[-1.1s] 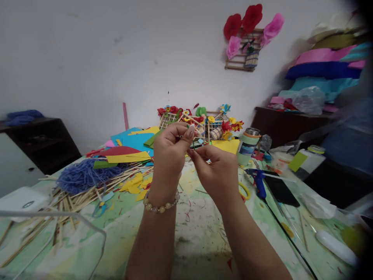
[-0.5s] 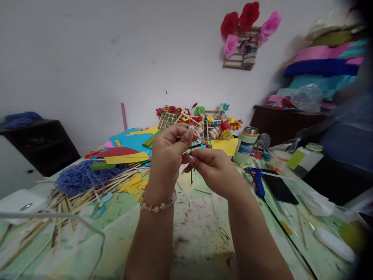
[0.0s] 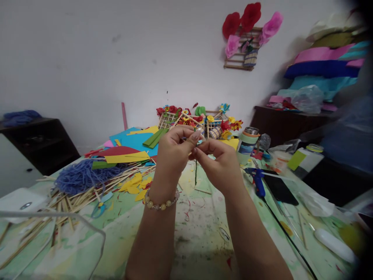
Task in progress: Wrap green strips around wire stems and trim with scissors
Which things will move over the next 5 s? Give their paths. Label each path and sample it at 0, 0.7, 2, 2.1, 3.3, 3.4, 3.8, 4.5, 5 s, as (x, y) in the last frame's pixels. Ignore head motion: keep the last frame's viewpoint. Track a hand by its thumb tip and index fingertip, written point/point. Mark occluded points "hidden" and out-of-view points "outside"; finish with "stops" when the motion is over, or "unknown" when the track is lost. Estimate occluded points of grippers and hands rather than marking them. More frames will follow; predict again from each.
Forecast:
wire stem wrapped in green strip: (196, 159) (179, 147) (199, 162) (200, 161) (207, 160) (209, 160) (214, 159) (225, 153) (233, 154)
left hand: (202, 131)/(201, 139) (182, 121)/(183, 131) (215, 143)/(210, 155) (218, 146)/(213, 156) (227, 141)/(218, 144) (226, 144)/(220, 148) (224, 151)/(221, 157) (230, 156)/(224, 165) (235, 160)/(229, 169)
right hand: (193, 150)/(195, 157) (184, 150)/(185, 152) (209, 141)/(204, 140) (213, 144)/(212, 145) (220, 129)/(217, 130) (222, 129)/(218, 129) (226, 126)/(221, 129) (243, 123)/(233, 131) (246, 128)/(246, 135)

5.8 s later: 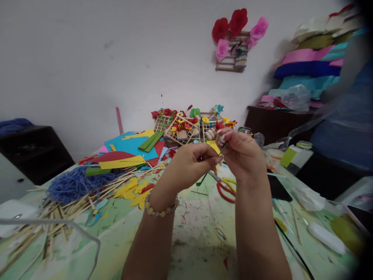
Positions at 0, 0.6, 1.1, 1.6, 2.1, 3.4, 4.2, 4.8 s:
wire stem wrapped in green strip: (221, 152) (224, 152) (225, 150) (226, 150) (235, 145) (223, 153) (229, 158) (233, 161)
left hand: (222, 160)/(218, 169) (223, 162)/(219, 170) (223, 160)/(219, 169) (223, 163)/(218, 170) (225, 164)/(220, 173) (219, 173)/(217, 173) (236, 166)/(228, 173) (237, 171)/(230, 179)
right hand: (231, 132)/(227, 138) (239, 132)/(232, 137) (234, 129)/(228, 135) (241, 125)/(235, 133) (251, 124)/(241, 133) (238, 130)/(238, 137) (240, 129)/(240, 140) (253, 132)/(248, 142)

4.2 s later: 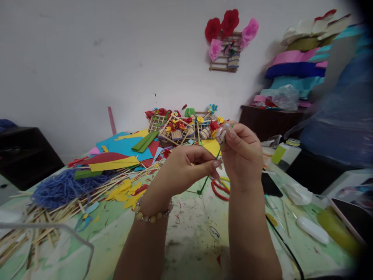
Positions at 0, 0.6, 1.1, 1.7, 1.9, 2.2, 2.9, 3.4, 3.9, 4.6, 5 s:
wire stem wrapped in green strip: (218, 156) (222, 159) (221, 160) (218, 160) (223, 162) (222, 163) (215, 164) (215, 168) (213, 169) (216, 167) (217, 169)
left hand: (225, 165)/(218, 172) (226, 169)/(220, 177) (222, 175)/(215, 181) (224, 166)/(220, 172) (225, 175)/(221, 183) (220, 177)/(220, 185) (221, 156)/(220, 160) (217, 154)/(218, 157) (223, 167)/(215, 172) (224, 176)/(213, 182) (221, 177)/(216, 183)
right hand: (228, 128)/(228, 138) (239, 130)/(235, 140) (237, 127)/(236, 139) (225, 130)/(225, 140) (231, 129)/(231, 139) (230, 129)/(232, 142) (228, 131)/(229, 143) (217, 131)/(221, 143) (218, 130)/(222, 142) (228, 129)/(226, 141) (227, 129)/(223, 140)

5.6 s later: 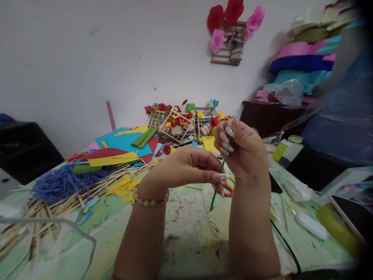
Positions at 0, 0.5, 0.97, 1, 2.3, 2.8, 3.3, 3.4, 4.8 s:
wire stem wrapped in green strip: (223, 165) (224, 162) (222, 162) (222, 162) (223, 162) (227, 162) (228, 162) (229, 161) (232, 153)
left hand: (225, 181)/(224, 184) (228, 172)/(231, 178) (236, 173)/(222, 174) (236, 172)/(222, 174) (234, 166)/(223, 171) (236, 170)/(228, 178) (232, 175)/(228, 182) (231, 176)/(229, 183) (230, 178)/(221, 181)
right hand: (234, 117)/(229, 136) (235, 118)/(229, 137) (229, 119)/(224, 136) (229, 119)/(224, 136) (233, 119)/(224, 134) (235, 118)/(228, 134) (244, 114)/(232, 131) (246, 114)/(233, 131) (242, 127)/(237, 138)

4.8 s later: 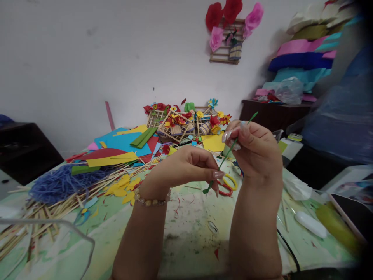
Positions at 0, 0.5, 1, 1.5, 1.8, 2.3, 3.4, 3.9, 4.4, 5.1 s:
wire stem wrapped in green strip: (229, 152) (229, 153) (233, 145) (228, 145) (228, 146) (224, 149) (221, 147) (219, 149) (212, 145) (205, 143)
left hand: (227, 178)/(218, 181) (226, 180)/(219, 183) (224, 174)/(217, 178) (220, 173)/(213, 176) (213, 178)/(207, 181) (211, 181)/(207, 185) (208, 177)/(203, 180) (209, 175)/(204, 178) (207, 170)/(201, 173) (204, 168)/(197, 169)
right hand: (239, 126)/(234, 137) (239, 118)/(242, 138) (239, 130)/(235, 140) (239, 124)/(237, 135) (253, 118)/(245, 119) (244, 121)/(247, 133) (239, 123)/(235, 135) (230, 129)/(229, 139) (224, 126)/(214, 129) (218, 122)/(211, 129)

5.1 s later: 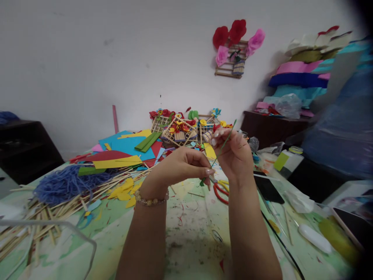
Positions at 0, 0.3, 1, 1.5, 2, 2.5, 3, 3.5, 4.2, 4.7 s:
wire stem wrapped in green strip: (220, 152) (223, 151) (221, 154) (221, 149) (224, 147) (221, 146) (223, 147) (220, 147) (217, 141) (217, 139)
left hand: (219, 175)/(210, 176) (217, 173)/(210, 176) (215, 175)/(210, 178) (215, 175)/(210, 178) (214, 174)/(210, 179) (210, 172)/(206, 177) (214, 171)/(209, 176) (213, 170)/(208, 175) (214, 167)/(208, 172) (214, 165)/(208, 168)
right hand: (233, 134)/(225, 140) (229, 137)/(231, 146) (230, 137)/(228, 149) (226, 140)/(221, 150) (232, 148)/(216, 144) (223, 150)/(218, 152) (220, 148)/(221, 155) (217, 148)/(214, 154) (212, 146)/(214, 153) (213, 144)/(209, 149)

